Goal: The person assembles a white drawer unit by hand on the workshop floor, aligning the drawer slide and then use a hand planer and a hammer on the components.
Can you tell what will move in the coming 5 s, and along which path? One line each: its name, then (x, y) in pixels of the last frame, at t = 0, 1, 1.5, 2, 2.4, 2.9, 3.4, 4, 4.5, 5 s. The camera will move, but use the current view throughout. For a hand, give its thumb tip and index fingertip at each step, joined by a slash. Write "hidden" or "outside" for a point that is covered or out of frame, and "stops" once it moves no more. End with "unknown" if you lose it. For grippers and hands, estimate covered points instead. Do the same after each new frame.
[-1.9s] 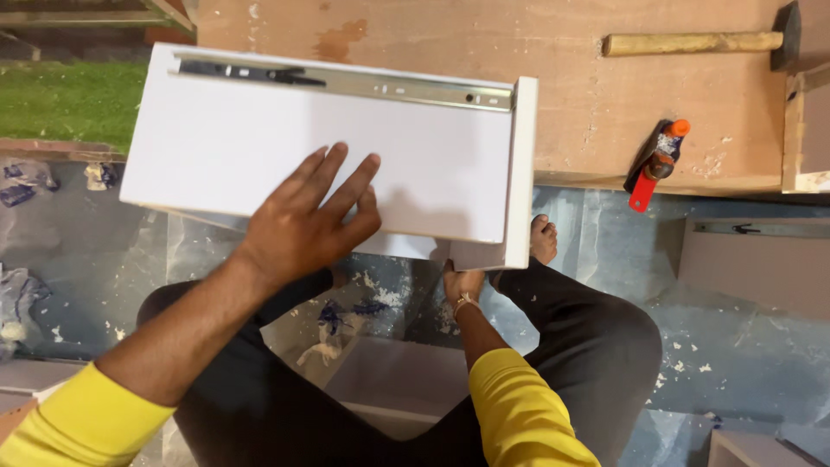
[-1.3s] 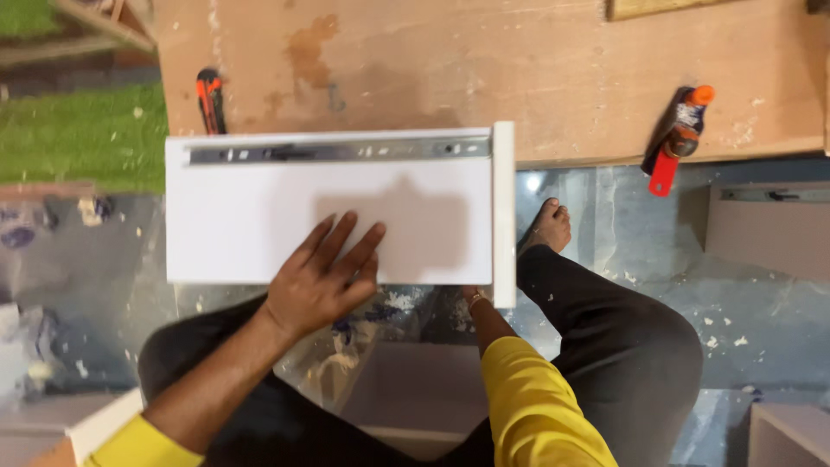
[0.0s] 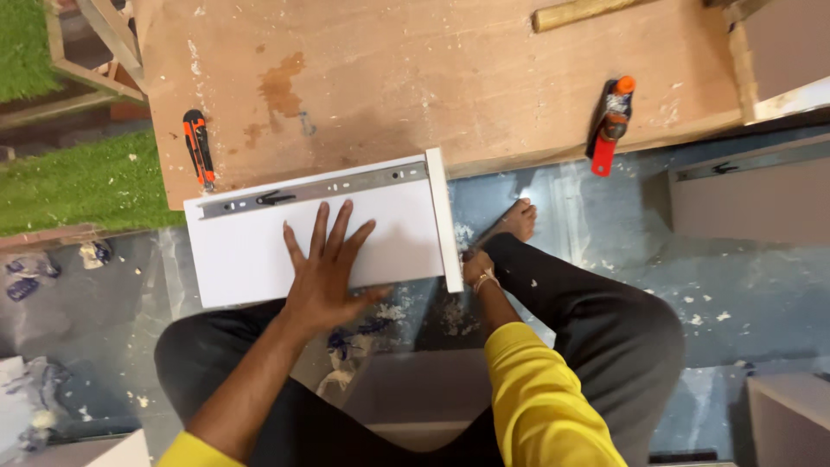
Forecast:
white drawer with metal slide: (322, 233) (267, 258) (268, 260) (253, 294) (251, 329) stops
orange and black hand plane: (611, 123) (590, 131) (596, 144) (424, 406) outside outside outside outside outside outside
left hand: (387, 292)/(368, 227) (391, 248)/(370, 208) (391, 251)/(375, 210) (388, 251)/(361, 208) (415, 395)/(410, 338) (410, 403)/(381, 352) (407, 411)/(381, 360) (395, 407)/(373, 359) (416, 436)/(395, 366) (455, 420)/(454, 365)
right hand: (456, 255)/(459, 249) (584, 135)/(613, 134) (580, 145)/(607, 143) (489, 347)/(482, 298) (408, 407)/(410, 363) (430, 417)/(401, 378) (460, 353)/(409, 341) (441, 397)/(388, 368) (443, 395)/(450, 337) (482, 387)/(491, 339)

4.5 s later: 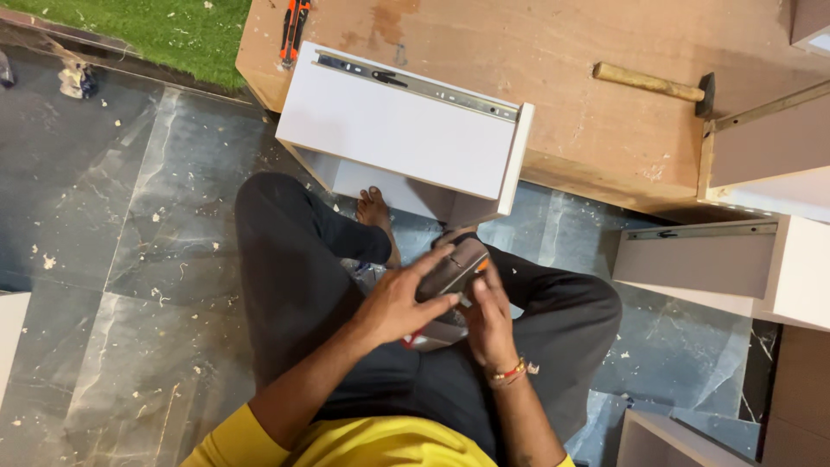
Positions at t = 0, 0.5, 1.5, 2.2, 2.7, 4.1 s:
white drawer with metal slide: (402, 134) (402, 134) (396, 113) stops
orange and black hand plane: (449, 275) (497, 282) (509, 208) (514, 192) (537, 114) (518, 170)
left hand: (454, 300)/(448, 243) (493, 293)/(496, 257) (493, 112)/(484, 95) stops
right hand: (472, 284)/(483, 249) (507, 285)/(515, 258) (496, 216)/(521, 176) (505, 198)/(533, 157) (531, 105)/(558, 73) (508, 176)/(533, 131)

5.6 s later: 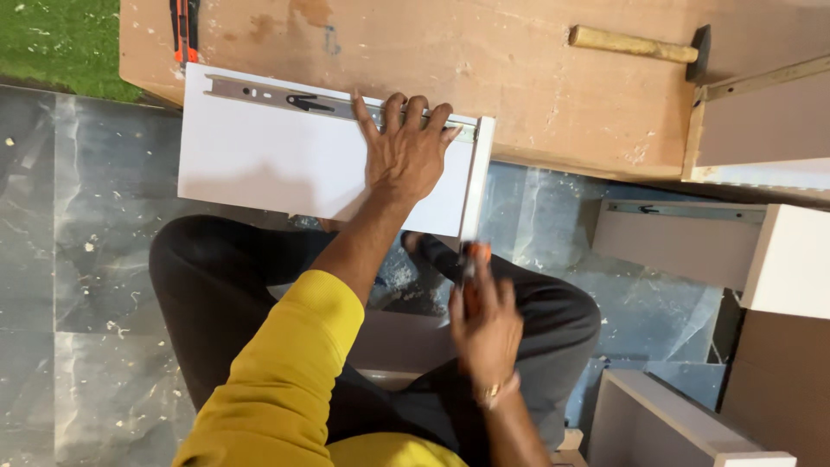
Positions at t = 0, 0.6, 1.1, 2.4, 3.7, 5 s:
orange and black hand plane: (472, 285) (478, 291) (491, 205) (496, 204) (499, 164) (493, 169)
right hand: (457, 289)/(485, 242) (464, 288)/(493, 245) (485, 207)/(509, 160) (486, 199)/(514, 161) (491, 169)/(519, 121) (481, 175)/(511, 121)

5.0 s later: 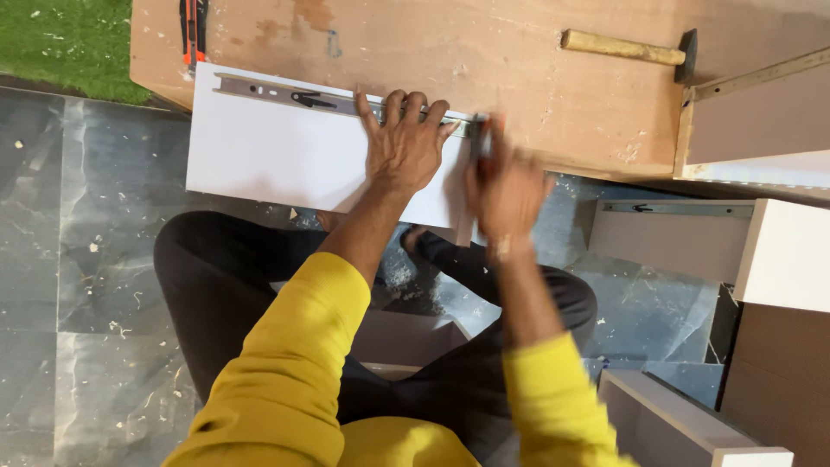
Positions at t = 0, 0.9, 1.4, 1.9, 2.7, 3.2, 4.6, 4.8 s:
orange and black hand plane: (482, 161) (470, 267) (472, 243) (489, 152) (474, 235) (497, 126) (499, 153) (476, 299)
right hand: (472, 168)/(499, 114) (452, 272)/(481, 228) (456, 251)/(483, 207) (473, 165)/(503, 114) (458, 246)/(486, 204) (481, 130)/(512, 84) (485, 147)/(518, 106) (461, 296)/(492, 255)

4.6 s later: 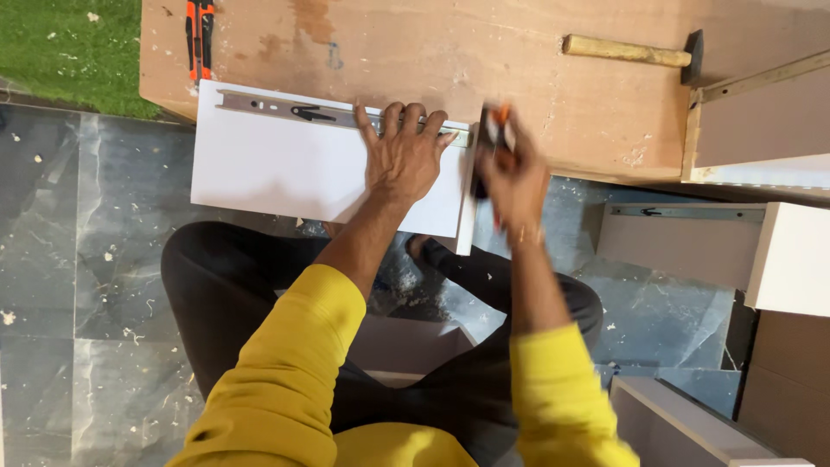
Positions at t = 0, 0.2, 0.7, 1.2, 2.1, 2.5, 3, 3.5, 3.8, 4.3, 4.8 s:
orange and black hand plane: (494, 156) (473, 301) (484, 189) (489, 147) (475, 262) (494, 135) (480, 243) (474, 293) (489, 169) (488, 216) (480, 307)
right hand: (479, 150)/(512, 108) (458, 298)/(487, 257) (472, 192)/(495, 145) (479, 149)/(506, 102) (459, 272)/(487, 225) (479, 136)/(508, 83) (464, 250)/(491, 205) (457, 290)/(483, 251) (479, 178)/(505, 128) (482, 219)/(504, 180) (467, 298)/(496, 260)

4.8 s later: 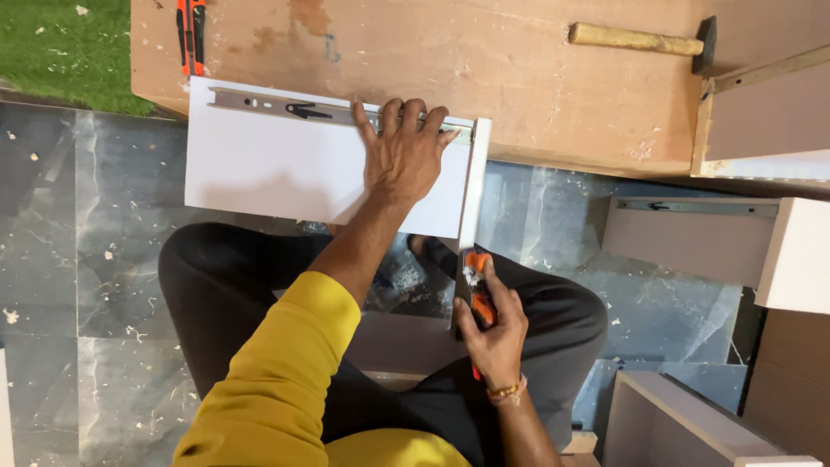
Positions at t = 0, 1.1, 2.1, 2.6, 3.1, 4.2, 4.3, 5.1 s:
orange and black hand plane: (476, 301) (495, 156) (474, 248) (462, 291) (483, 162) (476, 237) (485, 175) (494, 140)
right hand: (462, 292)/(492, 253) (481, 154)/(515, 107) (461, 250)/(484, 207) (449, 292)/(477, 247) (472, 171)/(501, 119) (462, 246)/(486, 198) (470, 185)/(495, 134) (480, 141)/(510, 91)

